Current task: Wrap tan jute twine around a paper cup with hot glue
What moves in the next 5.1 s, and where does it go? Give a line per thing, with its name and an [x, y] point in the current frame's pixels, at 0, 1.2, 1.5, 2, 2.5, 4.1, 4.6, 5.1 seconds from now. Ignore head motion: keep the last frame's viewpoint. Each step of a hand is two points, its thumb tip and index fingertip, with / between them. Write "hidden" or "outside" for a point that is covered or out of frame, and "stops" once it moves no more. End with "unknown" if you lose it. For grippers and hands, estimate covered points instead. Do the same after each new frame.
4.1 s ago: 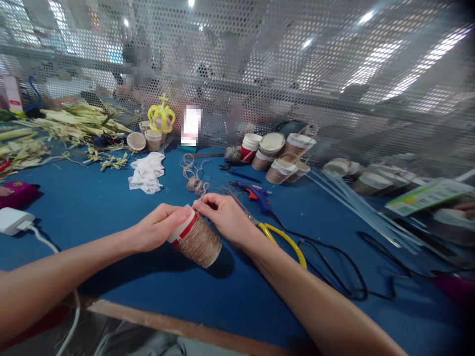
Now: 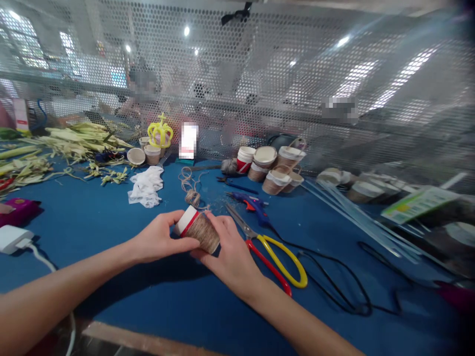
twine-wrapped paper cup: [198, 229] [200, 256] [201, 252] [201, 243] [197, 248] [189, 239] stops
blue hot glue gun: [252, 203] [252, 203] [253, 203] [253, 204] [236, 220] [234, 258] [237, 253] [238, 253]
left hand: [199, 241]/[198, 228] [201, 270]/[208, 261] [198, 268]/[207, 263] [199, 264]/[207, 252] [199, 222]/[200, 238] [191, 215]/[195, 233] [192, 219]/[198, 233] [191, 217]/[200, 233]
right hand: [193, 252]/[202, 212] [257, 182]/[257, 189] [251, 206]/[252, 203] [237, 215]/[239, 226] [220, 227]/[218, 227] [228, 265]/[232, 267] [230, 260]/[234, 265] [231, 259]/[232, 270]

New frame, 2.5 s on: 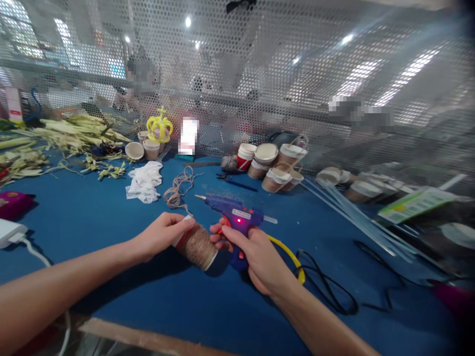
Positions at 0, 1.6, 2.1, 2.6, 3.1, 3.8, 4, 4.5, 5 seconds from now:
twine-wrapped paper cup: [196, 244] [188, 235] stops
blue hot glue gun: [236, 217] [231, 253] [235, 249] [236, 249] [235, 250] [237, 245] [239, 239] [238, 241] [231, 254]
left hand: [198, 218]/[199, 234] [190, 211]/[194, 229] [191, 215]/[197, 229] stops
right hand: [219, 223]/[217, 224] [227, 261]/[231, 263] [229, 257]/[233, 261] [230, 256]/[231, 266] [230, 258]/[234, 266] [231, 249]/[228, 259] [235, 244]/[228, 253] [235, 247]/[228, 254] [228, 263]/[230, 272]

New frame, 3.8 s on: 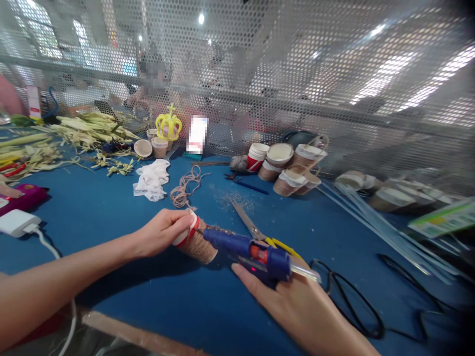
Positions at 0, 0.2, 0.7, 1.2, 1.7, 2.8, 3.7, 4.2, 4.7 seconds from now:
blue hot glue gun: [247, 253] [249, 247] [249, 249] [239, 262] [249, 252] [249, 246] [271, 189] [257, 201] [262, 205]
left hand: [197, 217]/[203, 235] [197, 218]/[200, 236] [196, 217]/[200, 234] [196, 219]/[203, 236] [195, 217]/[202, 232] [196, 217]/[199, 234] [194, 219]/[195, 237] [194, 221]/[191, 241] [196, 238]/[181, 254]
right hand: [239, 255]/[236, 266] [244, 251]/[236, 259] [244, 254]/[235, 261] [235, 270]/[237, 280] [241, 256]/[240, 268] [243, 252]/[236, 261] [260, 198]/[267, 204] [251, 193]/[248, 197] [188, 197]/[177, 221]

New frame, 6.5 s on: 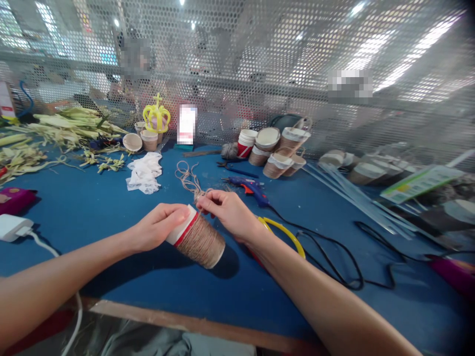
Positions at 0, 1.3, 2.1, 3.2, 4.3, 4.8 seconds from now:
twine-wrapped paper cup: [197, 238] [187, 208] [196, 206] [198, 207] [199, 245] [197, 251]
loose tan jute twine: [192, 186] [185, 174] [185, 174] [185, 174] [187, 187] [183, 184]
left hand: [190, 212]/[188, 230] [177, 181]/[187, 200] [185, 214]/[196, 203] [185, 213]/[190, 209] [203, 239]/[196, 247] [201, 219]/[184, 244]
right hand: [197, 198]/[200, 210] [193, 211]/[189, 205] [199, 218]/[202, 202] [200, 218]/[204, 202] [199, 202]/[197, 207] [182, 205]/[182, 210]

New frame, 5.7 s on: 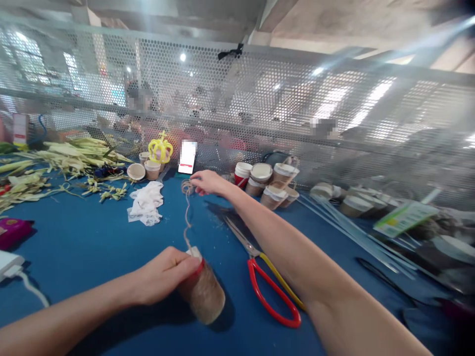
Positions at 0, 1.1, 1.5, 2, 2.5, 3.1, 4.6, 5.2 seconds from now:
twine-wrapped paper cup: [201, 288] [192, 267] [189, 264] [188, 264] [188, 265] [189, 265] [188, 264] [191, 269]
blue hot glue gun: hidden [261, 243] [245, 278] [242, 281] [241, 287] [243, 286] hidden [248, 267]
left hand: [204, 255]/[202, 292] [194, 240]/[195, 268] [193, 240]/[199, 264] [195, 239]/[203, 262] [196, 241]/[206, 268] [196, 241]/[206, 268] [195, 243]/[206, 270] [188, 250]/[169, 270]
right hand: [190, 178]/[189, 178] [249, 257]/[246, 260] [234, 287]/[235, 295] [232, 291]/[232, 296] [233, 293]/[232, 296] [235, 294]/[236, 301] unknown

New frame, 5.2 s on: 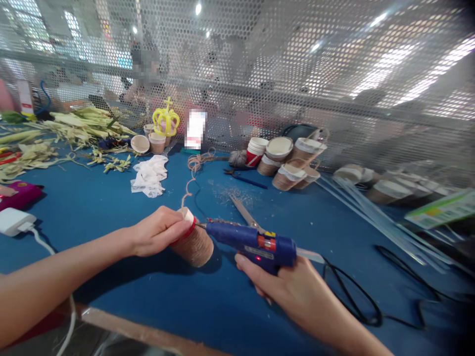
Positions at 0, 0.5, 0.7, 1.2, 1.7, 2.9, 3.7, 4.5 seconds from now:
blue hot glue gun: [253, 243] [252, 248] [246, 256] [250, 245] [238, 265] [243, 258] [247, 238] [269, 193]
left hand: [190, 222]/[169, 239] [189, 220]/[171, 239] [190, 219]/[182, 243] [189, 219]/[173, 239] [195, 215]/[210, 240] [193, 212]/[201, 239] [189, 219]/[171, 238] [189, 218]/[171, 237]
right hand: [238, 256]/[236, 264] [236, 259]/[240, 270] [235, 262]/[239, 275] [238, 252]/[242, 269] [230, 270]/[237, 281] [231, 265]/[236, 275] [235, 253]/[237, 264] [262, 196]/[260, 203]

